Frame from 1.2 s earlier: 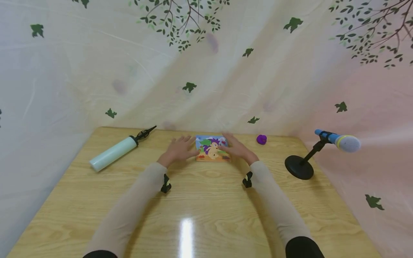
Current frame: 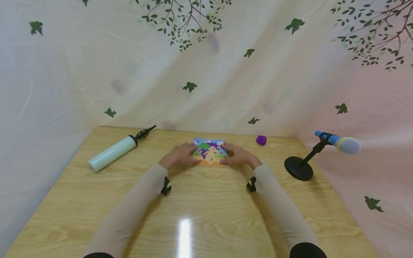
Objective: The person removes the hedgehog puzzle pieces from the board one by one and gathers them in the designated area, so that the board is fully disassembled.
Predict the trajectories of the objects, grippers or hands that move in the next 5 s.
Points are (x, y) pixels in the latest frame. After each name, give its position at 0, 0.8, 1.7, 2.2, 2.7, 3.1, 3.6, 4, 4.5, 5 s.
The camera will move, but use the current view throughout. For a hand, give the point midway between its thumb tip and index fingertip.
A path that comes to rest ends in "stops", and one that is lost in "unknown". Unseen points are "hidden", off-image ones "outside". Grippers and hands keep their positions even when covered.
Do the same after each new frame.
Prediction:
hedgehog puzzle board: (210, 153) (205, 170) stops
blue and green corner puzzle piece: (199, 143) (192, 159) stops
purple and green puzzle piece: (210, 143) (203, 159) stops
blue and pink corner puzzle piece: (219, 145) (215, 160) stops
flower and grass edge puzzle piece: (199, 153) (191, 170) stops
left hand: (200, 154) (190, 173) (190, 172) (192, 164) stops
right hand: (221, 153) (219, 172) (217, 173) unknown

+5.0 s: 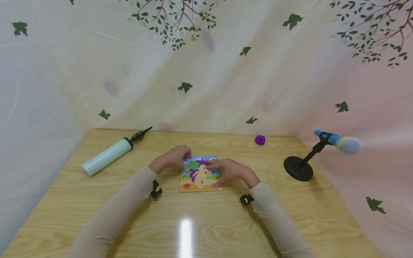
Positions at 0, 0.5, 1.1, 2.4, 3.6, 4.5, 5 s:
blue and green corner puzzle piece: (188, 162) (189, 162) (190, 161) (151, 162) (137, 164) stops
left hand: (190, 165) (191, 164) (191, 164) (153, 163) (138, 164) (140, 163) (168, 159)

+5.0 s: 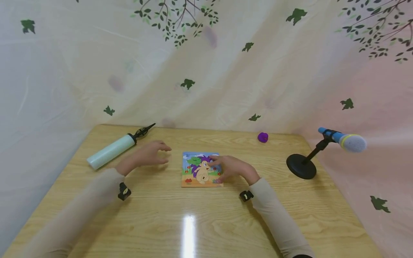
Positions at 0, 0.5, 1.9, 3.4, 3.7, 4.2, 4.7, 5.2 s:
purple and green puzzle piece: (201, 158) (201, 158) (203, 158) (202, 157) (201, 156) (190, 153) (167, 155) (160, 158)
left hand: (170, 155) (196, 158) (202, 160) (203, 159) (201, 158) (189, 154) (167, 157) (161, 160)

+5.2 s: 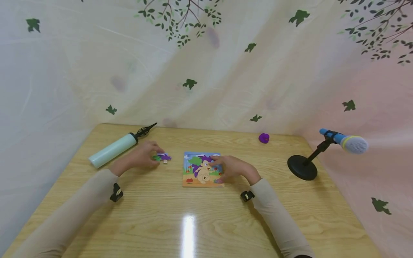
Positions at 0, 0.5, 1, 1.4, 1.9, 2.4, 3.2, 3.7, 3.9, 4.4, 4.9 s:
left hand: (162, 159) (161, 159) (161, 159) (160, 159) (160, 158) (168, 157) (214, 160) (217, 161) stops
right hand: (214, 173) (214, 173) (218, 172) (221, 172) (223, 172) (224, 167) stops

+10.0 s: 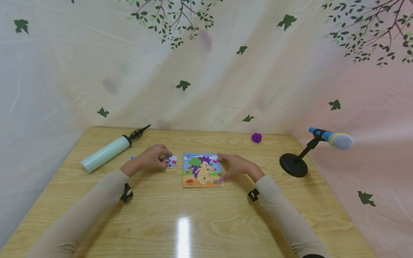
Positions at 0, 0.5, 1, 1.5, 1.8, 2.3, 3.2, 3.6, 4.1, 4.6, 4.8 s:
left hand: (171, 160) (170, 161) (173, 160) (188, 165) (192, 169) stops

